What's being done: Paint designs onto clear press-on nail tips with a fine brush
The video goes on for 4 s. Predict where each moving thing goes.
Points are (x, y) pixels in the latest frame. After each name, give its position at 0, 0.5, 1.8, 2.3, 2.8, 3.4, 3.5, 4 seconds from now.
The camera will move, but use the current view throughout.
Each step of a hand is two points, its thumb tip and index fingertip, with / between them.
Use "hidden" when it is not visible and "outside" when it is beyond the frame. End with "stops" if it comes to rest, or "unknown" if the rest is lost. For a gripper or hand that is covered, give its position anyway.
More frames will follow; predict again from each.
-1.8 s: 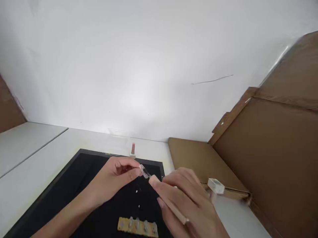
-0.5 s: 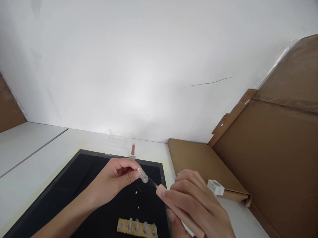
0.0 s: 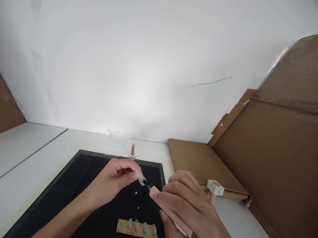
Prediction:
pink-handled polish brush: (170, 211) (175, 213) (172, 213) (171, 216) (177, 213) (175, 212) (177, 211) (174, 210)
clear press-on nail tip on stand: (141, 178) (140, 179) (144, 185) (145, 186) (143, 183) stops
left hand: (145, 171)/(143, 181) (143, 172)/(141, 183) (147, 175)/(143, 188) (146, 177)/(143, 188) (145, 175)/(142, 188) (147, 173)/(142, 189) (147, 173)/(142, 190) (147, 173)/(144, 186)
right hand: (171, 203)/(154, 198) (173, 204)/(157, 205) (172, 207)/(155, 204) (175, 205)/(160, 215) (173, 203)/(160, 208) (174, 203)/(157, 204) stops

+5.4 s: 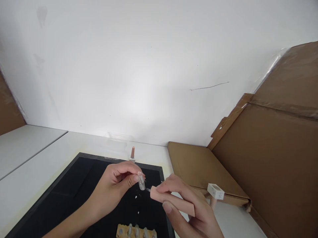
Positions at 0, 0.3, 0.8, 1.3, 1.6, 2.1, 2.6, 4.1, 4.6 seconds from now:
pink-handled polish brush: (171, 201) (173, 209) (169, 205) (171, 205) (174, 215) (170, 212) (168, 207) (183, 203) (175, 210)
left hand: (145, 172)/(146, 181) (143, 170)/(144, 181) (142, 175)/(143, 185) (141, 176)/(143, 187) (141, 175)/(143, 187) (143, 175)/(145, 186) (141, 175)/(144, 185) (141, 182)/(145, 186) (142, 181)/(147, 187)
right hand: (164, 195)/(157, 192) (166, 203)/(158, 201) (167, 201)/(151, 194) (168, 201)/(153, 193) (173, 204)/(159, 214) (168, 201)/(153, 205) (165, 203)/(150, 198) (177, 195)/(162, 189) (171, 201)/(156, 200)

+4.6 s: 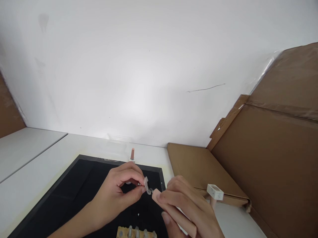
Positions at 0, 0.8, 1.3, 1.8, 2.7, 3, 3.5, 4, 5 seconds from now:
clear press-on nail tip on stand: (147, 186) (148, 186) (148, 187) (148, 191) (148, 190) (145, 187) (147, 190) (147, 192) (144, 185)
right hand: (170, 202)/(155, 202) (171, 201)/(157, 210) (167, 204)/(153, 205) (169, 206)/(155, 199) (173, 209)/(161, 213) (173, 205)/(160, 201) (167, 203)/(154, 197) (168, 202)/(154, 200) unknown

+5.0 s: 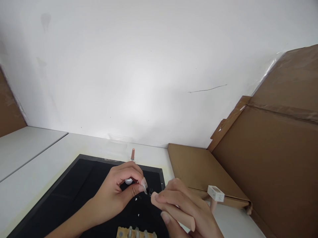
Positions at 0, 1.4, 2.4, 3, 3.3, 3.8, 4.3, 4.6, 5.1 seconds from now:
pink-handled polish brush: hidden (169, 209) (178, 204) (182, 209) (169, 197) (177, 199) (169, 214) (183, 214) (183, 210)
clear press-on nail tip on stand: (144, 186) (146, 187) (148, 183) (146, 186) (146, 186) (140, 176) (147, 183) (148, 183) (149, 187)
left hand: (144, 182)/(145, 190) (144, 182)/(146, 190) (144, 181)/(146, 187) (146, 179)/(147, 189) (148, 181)/(146, 188) (144, 174)/(143, 179) (149, 182)/(147, 187) (149, 182)/(147, 188) (151, 186)/(148, 192)

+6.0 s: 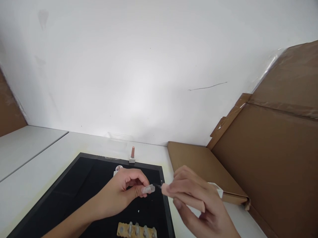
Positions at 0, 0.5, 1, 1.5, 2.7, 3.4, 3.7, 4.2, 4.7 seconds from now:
pink-handled polish brush: (182, 197) (187, 205) outside outside outside outside outside outside (213, 219)
clear press-on nail tip on stand: (149, 189) (140, 169) (115, 208) (122, 226) stops
clear press-on nail tip on stand: (130, 227) (130, 227) (130, 227) (130, 227) (130, 227) (129, 228) (131, 208) (123, 203) (122, 200)
left hand: (151, 186)/(149, 193) (139, 177)/(135, 184) (122, 224)/(117, 231) outside outside/(136, 223) outside/(138, 227) (132, 224)/(140, 202) (120, 218)/(130, 197) (111, 190)/(118, 184)
right hand: (175, 193)/(165, 195) (180, 198)/(169, 198) (212, 230)/(204, 233) outside (210, 234)/outside outside outside outside (199, 211)/(191, 216)

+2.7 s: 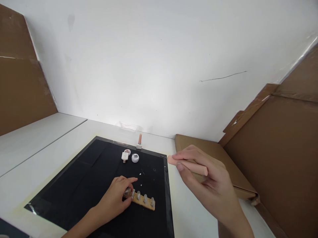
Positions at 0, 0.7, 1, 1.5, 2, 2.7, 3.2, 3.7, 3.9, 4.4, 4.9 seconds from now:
pink-handled polish brush: (187, 165) (186, 165) (188, 168) (194, 165) (182, 153) (167, 145) (153, 145) (150, 144) stops
clear press-on nail tip on stand: (133, 193) (132, 192) (135, 178) (129, 175) stops
white square polish bottle: (125, 157) (125, 157) (125, 157) (125, 157) (125, 157) (131, 143) (142, 138) (144, 141) stops
left hand: (126, 196)/(137, 181) (127, 193)/(138, 184) (133, 179)/(141, 167) (125, 177)/(134, 165) (119, 156)/(125, 153) (126, 139)/(128, 135) (131, 127)/(133, 122) (133, 130)/(135, 124) stops
right hand: (179, 161)/(171, 160) (179, 162)/(170, 162) (181, 163)/(173, 164) (186, 161)/(180, 164) (175, 150)/(168, 151) (162, 144)/(157, 145) (149, 147)/(142, 137) (147, 146)/(142, 135) (147, 146)/(142, 135) (146, 144)/(141, 136) (146, 142)/(141, 139)

